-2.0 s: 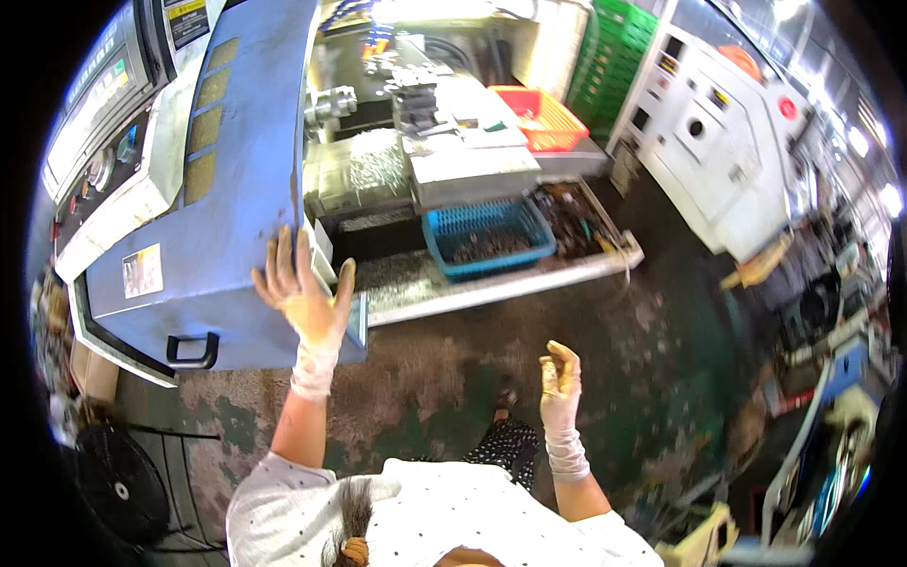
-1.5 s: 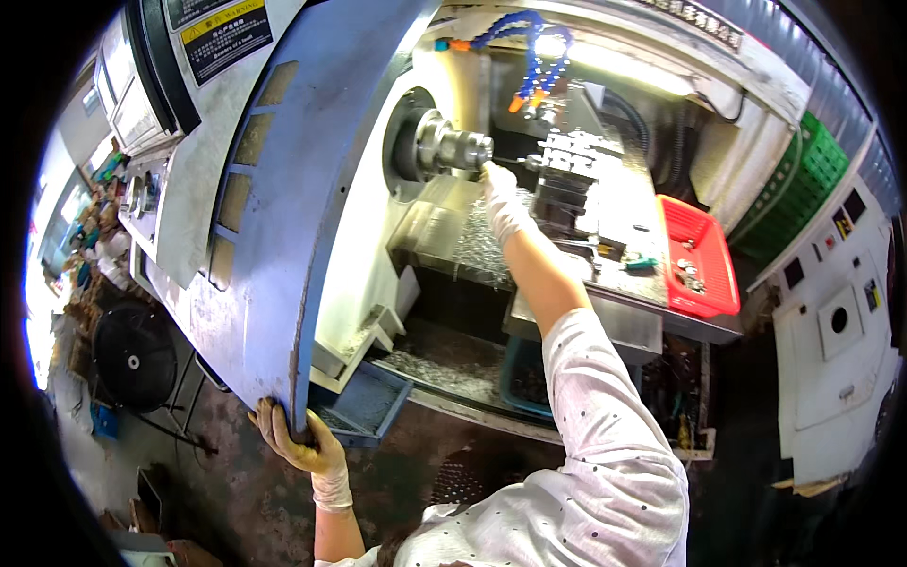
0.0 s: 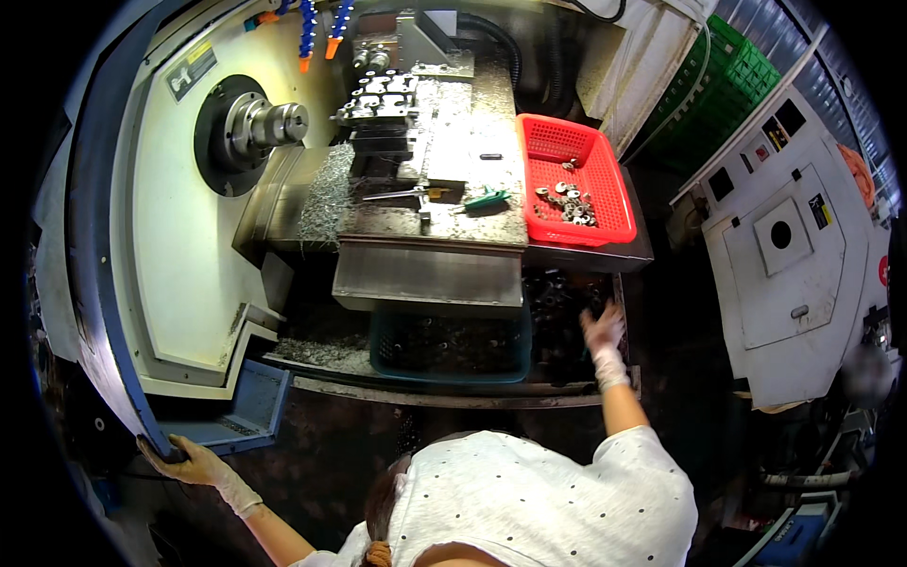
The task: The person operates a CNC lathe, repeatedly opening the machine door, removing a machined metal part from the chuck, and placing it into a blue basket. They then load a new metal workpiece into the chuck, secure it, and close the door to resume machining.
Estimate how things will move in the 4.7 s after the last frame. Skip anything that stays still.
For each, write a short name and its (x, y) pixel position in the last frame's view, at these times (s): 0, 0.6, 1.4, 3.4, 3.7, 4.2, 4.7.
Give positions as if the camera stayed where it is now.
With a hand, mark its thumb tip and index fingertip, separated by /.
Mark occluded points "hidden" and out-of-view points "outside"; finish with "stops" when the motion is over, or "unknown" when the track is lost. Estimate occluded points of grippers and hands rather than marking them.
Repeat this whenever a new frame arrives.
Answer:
air blow gun with hose: hidden (609, 336) (306, 152) hidden hidden hidden hidden
small round metal blank: hidden hidden hidden (245, 215) (317, 118) (299, 109) (292, 106)
left hand: (160, 441)/(137, 448) (162, 441)/(140, 448) (178, 428)/(153, 432) (176, 445)/(140, 452) (182, 448)/(149, 456) (183, 446)/(154, 454) unknown
right hand: (587, 310)/(611, 298) (613, 341)/(616, 329) (319, 143)/(305, 164) (276, 269)/(271, 263) (319, 116)/(322, 111) (299, 132)/(317, 103) (301, 108)/(326, 107)

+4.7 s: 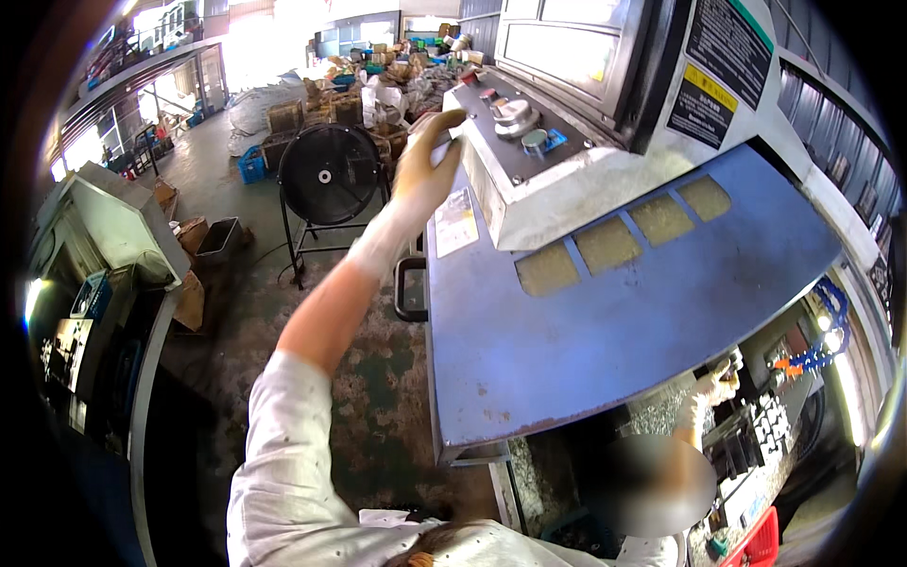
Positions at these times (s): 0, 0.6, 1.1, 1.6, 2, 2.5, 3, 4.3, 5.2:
small round metal blank: (735, 357) (734, 369) (741, 376) hidden hidden hidden hidden hidden hidden
left hand: (455, 151)/(464, 123) (483, 139)/(499, 94) (401, 193)/(396, 158) outside unknown
right hand: (730, 358)/(734, 373) (726, 356)/(731, 370) (588, 453)/(605, 437) unknown

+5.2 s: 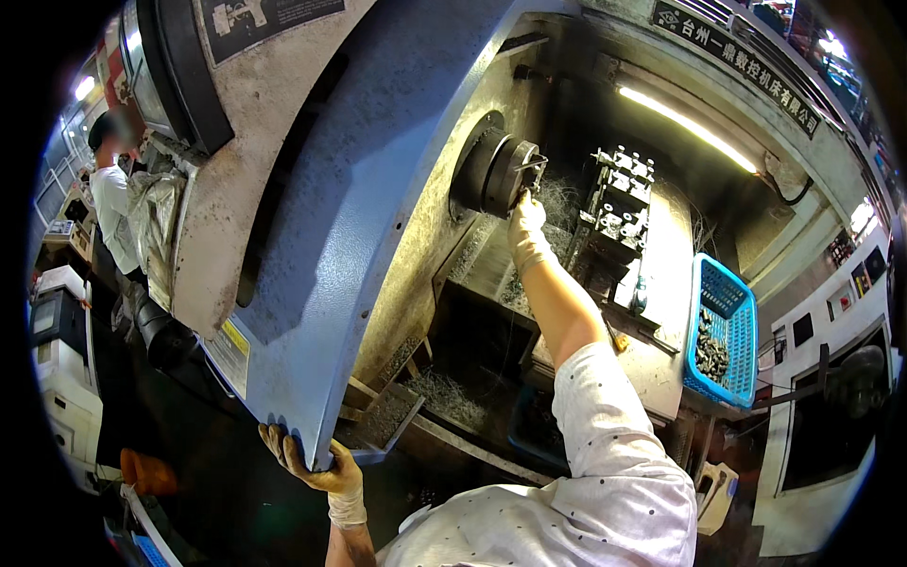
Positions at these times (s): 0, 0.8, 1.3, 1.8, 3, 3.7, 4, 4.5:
small machined metal fitting: (529, 189) (519, 196) (600, 244) hidden hidden hidden hidden hidden
small dark metal workpiece: hidden hidden hidden hidden (495, 272) (535, 194) (534, 191) (517, 154)
left hand: (318, 440)/(284, 436) (320, 437)/(285, 434) (308, 437)/(273, 438) (297, 423)/(252, 426) (314, 435)/(267, 428) (313, 444)/(275, 437) (313, 455)/(276, 447) (322, 443)/(284, 436)
right hand: (528, 189)/(521, 200) (520, 199)/(518, 206) (595, 257)/(603, 243) (588, 439)/(592, 431) (489, 283)/(479, 257) (533, 191)/(531, 192) (530, 192)/(528, 195) (529, 158)/(527, 152)

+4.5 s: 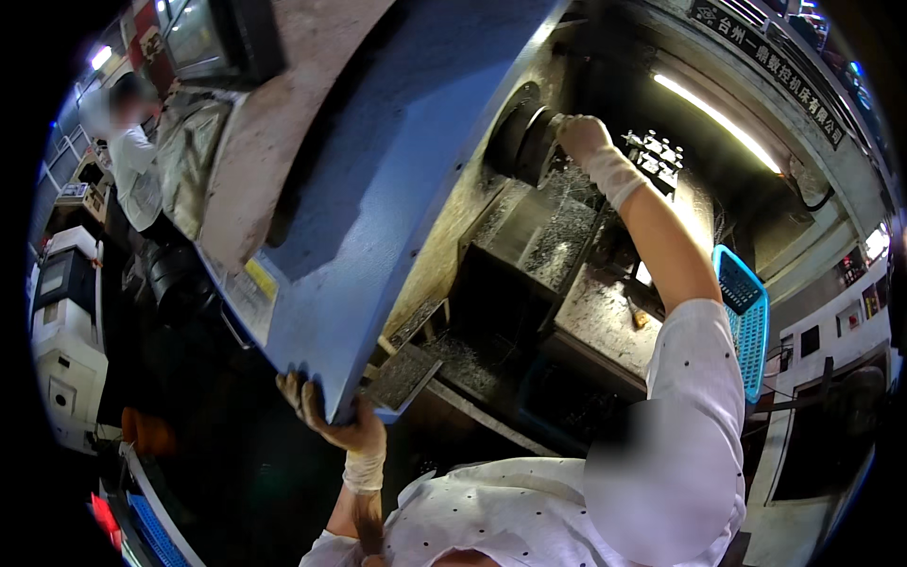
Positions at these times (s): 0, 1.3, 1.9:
small dark metal workpiece: (558, 130) (581, 151) hidden
left hand: (341, 394)/(305, 383) (304, 459)/(267, 444) unknown
right hand: (569, 135)/(568, 129) (395, 419)/(404, 394) (398, 439)/(400, 435)

